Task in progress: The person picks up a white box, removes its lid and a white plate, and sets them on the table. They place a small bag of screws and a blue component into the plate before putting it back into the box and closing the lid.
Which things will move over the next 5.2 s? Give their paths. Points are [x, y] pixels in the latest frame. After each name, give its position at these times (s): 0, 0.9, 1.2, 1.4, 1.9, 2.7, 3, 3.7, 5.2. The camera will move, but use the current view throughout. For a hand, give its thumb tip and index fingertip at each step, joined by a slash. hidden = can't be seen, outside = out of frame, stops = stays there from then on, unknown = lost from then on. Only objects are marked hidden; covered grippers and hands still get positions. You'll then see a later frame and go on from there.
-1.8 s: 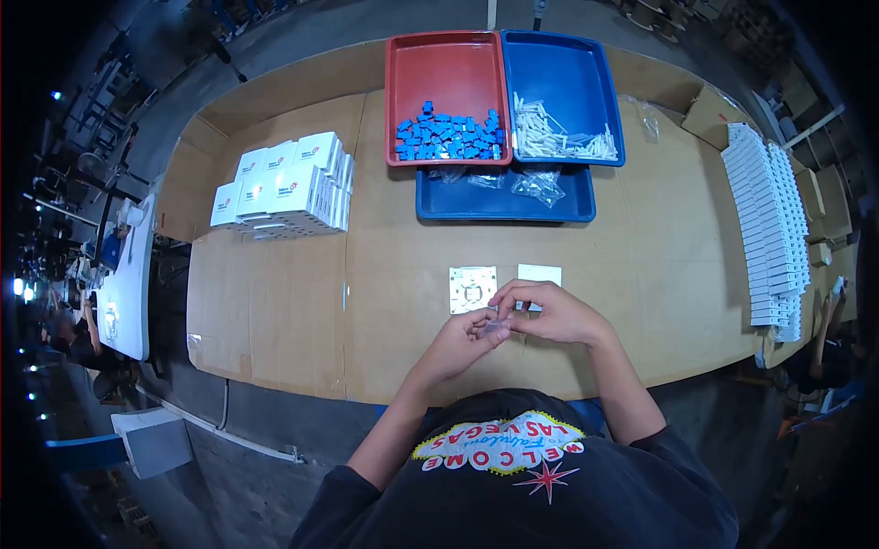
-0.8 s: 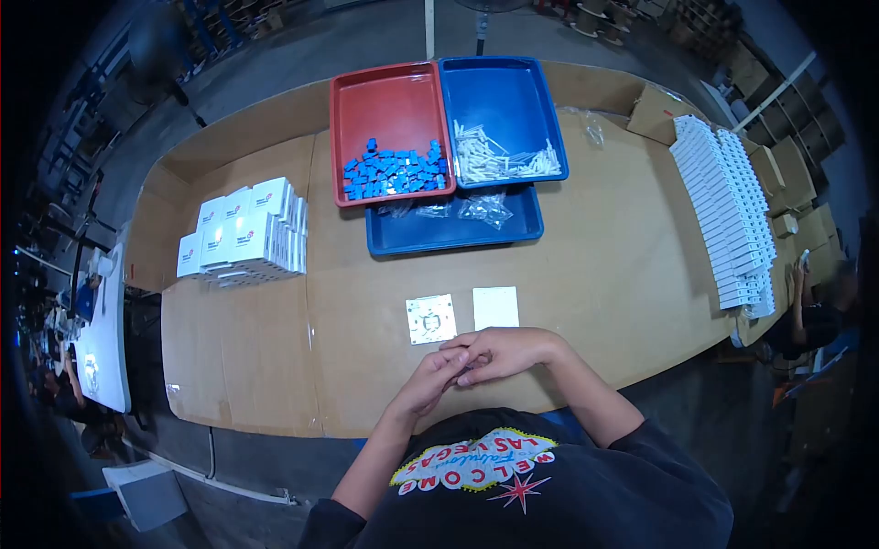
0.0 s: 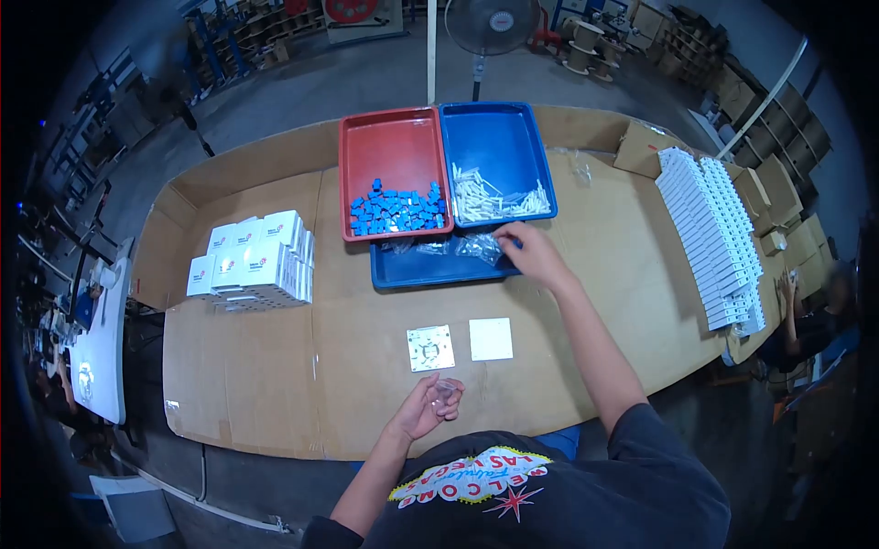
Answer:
small metal screw: hidden hidden [512, 190] [506, 208] [463, 364] hidden hidden hidden hidden
right hand: [504, 241]/[499, 237] [494, 210]/[495, 208] [513, 185]/[512, 183] [508, 217]/[507, 211] [465, 362]/[465, 358] [445, 377]/[446, 386] [438, 377]/[440, 387] [440, 380]/[445, 389] [445, 393]/[451, 394]

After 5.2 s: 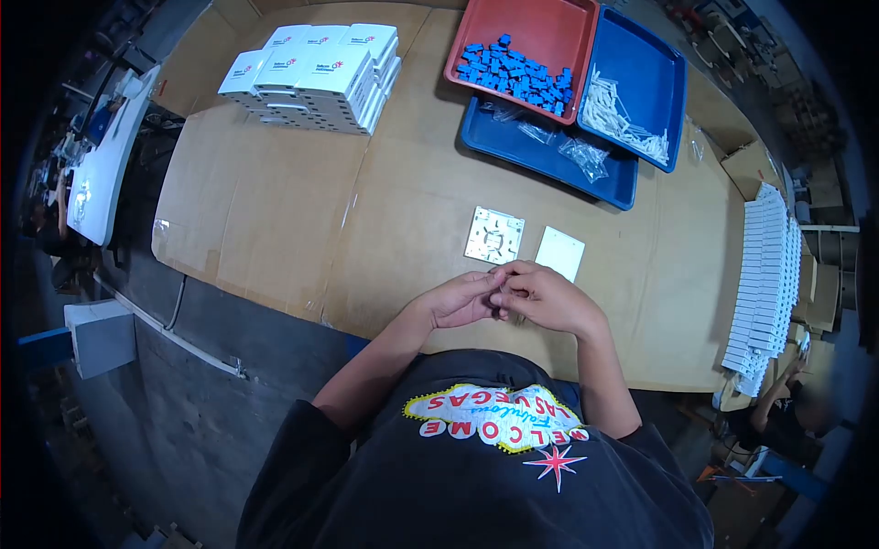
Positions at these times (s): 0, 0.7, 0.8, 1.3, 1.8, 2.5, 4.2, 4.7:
small clear plastic bag: [497, 292] [515, 271] [515, 269] [509, 276] [501, 295] [501, 300] [503, 287] [504, 286]
right hand: [503, 299]/[506, 302] [523, 283]/[521, 274] [524, 279]/[524, 270] [518, 287]/[517, 282] [504, 311]/[498, 303] [552, 274]/[542, 267] [621, 128]/[624, 127] [622, 131]/[626, 129]

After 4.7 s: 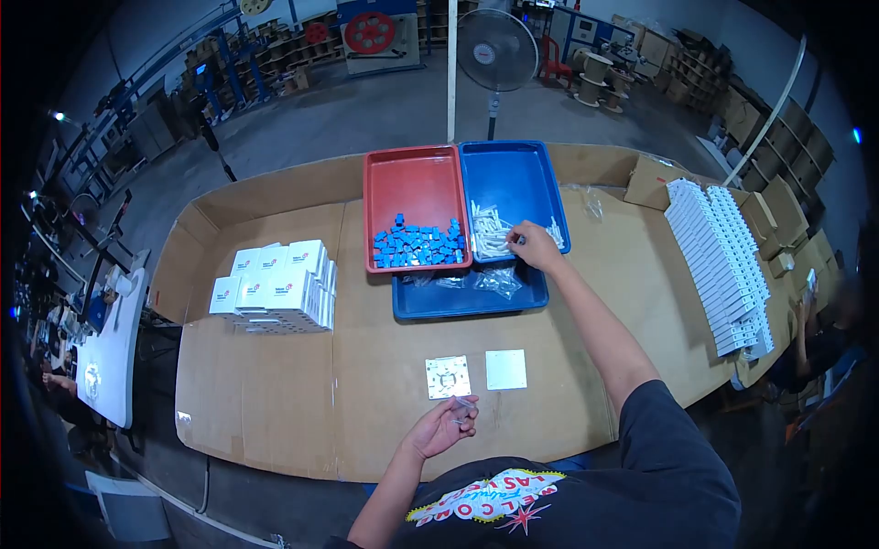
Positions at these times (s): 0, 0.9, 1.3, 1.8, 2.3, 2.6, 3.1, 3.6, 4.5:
white wall plug: hidden [520, 227] [489, 373] [469, 398] [465, 410] [458, 420] [460, 420] [461, 419] hidden
right hand: [512, 244]/[514, 241] [528, 224]/[523, 225] [489, 371]/[488, 367] [479, 399]/[476, 396] [471, 407]/[465, 407] [462, 400]/[462, 407] [458, 410]/[463, 416] [509, 257]/[506, 254] [520, 272]/[519, 270]

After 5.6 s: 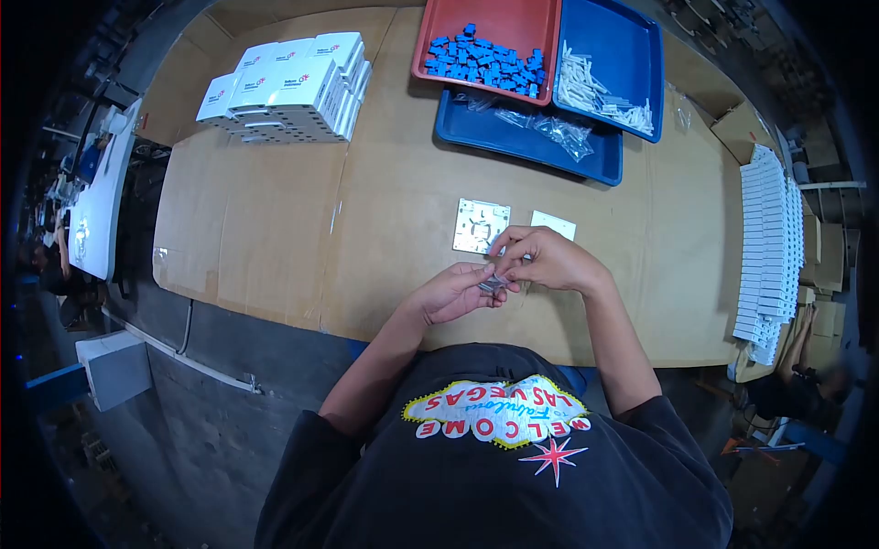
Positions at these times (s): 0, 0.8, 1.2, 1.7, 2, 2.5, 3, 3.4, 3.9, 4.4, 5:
small clear plastic bag: [492, 281] [488, 280] [493, 277] [490, 274] [492, 274] [492, 271] [492, 274] [492, 274] [500, 276] [500, 272] [481, 254]
white wall plug: hidden hidden hidden hidden [606, 89] [511, 258] [497, 268] hidden hidden hidden hidden
left hand: [487, 264]/[509, 276] [483, 262]/[502, 273] [485, 256]/[515, 268] [483, 259]/[512, 267] [483, 258]/[511, 266] [484, 254]/[510, 265] [483, 256]/[505, 269] [484, 259]/[505, 270] [492, 264]/[511, 266] [498, 266]/[514, 257] [468, 238]/[495, 238]
right hand: [508, 276]/[500, 274] [494, 272]/[491, 277] [562, 159]/[556, 155] [575, 99]/[576, 91] [600, 91]/[600, 88] [525, 263]/[521, 257] [508, 266]/[500, 260] [506, 275]/[502, 275] [519, 283]/[513, 280] [616, 108]/[618, 107] [582, 173]/[578, 168]

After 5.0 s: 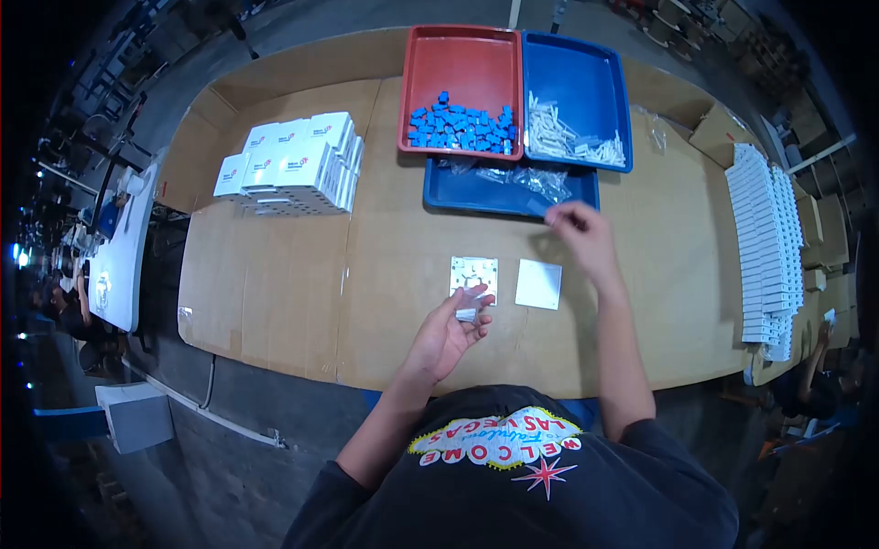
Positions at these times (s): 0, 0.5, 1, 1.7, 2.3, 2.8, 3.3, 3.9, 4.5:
small clear plastic bag: [470, 305] [487, 303] [483, 311] [482, 316] [494, 310] [490, 306] [485, 303] stops
white wall plug: [540, 210] [517, 287] [491, 298] hidden hidden hidden hidden hidden hidden
left hand: [456, 292]/[481, 289] [476, 288]/[498, 295] [472, 298]/[493, 300] [472, 301]/[492, 307] [487, 309]/[499, 311] [486, 301]/[489, 302] [476, 295]/[478, 289] stops
right hand: [553, 219]/[549, 215] [533, 287]/[529, 282] [502, 297]/[499, 295] [501, 314]/[496, 312] [504, 305]/[503, 305] [501, 299]/[498, 289] [496, 292]/[494, 275] [492, 295]/[490, 287] [490, 293]/[488, 287]

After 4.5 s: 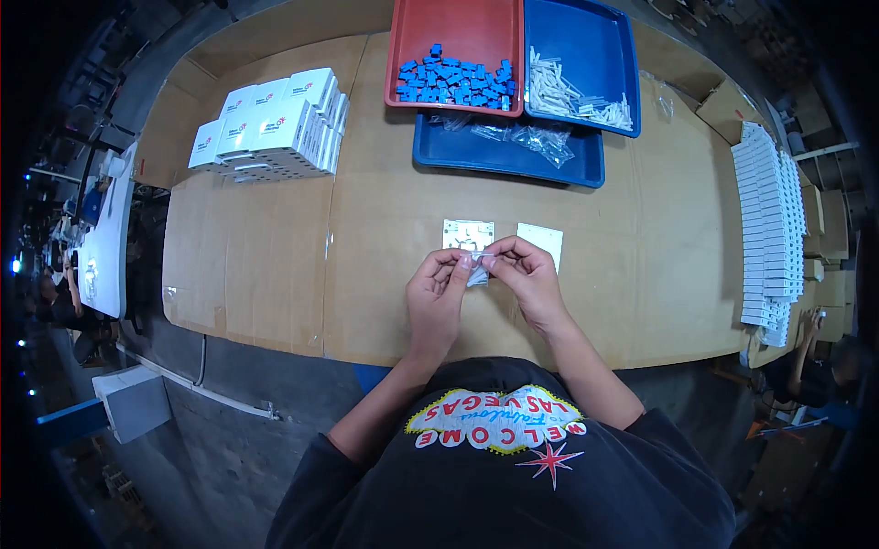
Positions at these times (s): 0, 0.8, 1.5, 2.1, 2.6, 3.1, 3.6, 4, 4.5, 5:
small clear plastic bag: [477, 269] [479, 277] [481, 268] [484, 257] [486, 271] [472, 273] [471, 249] [471, 254] stops
right hand: [487, 261]/[484, 254] [486, 267]/[489, 264] [487, 258]/[487, 251] [504, 257]/[499, 247] [498, 270]/[493, 258] [481, 289]/[474, 256] [488, 248]/[486, 236] [486, 256]/[486, 248] [487, 259]/[488, 255] [484, 266]/[487, 264]

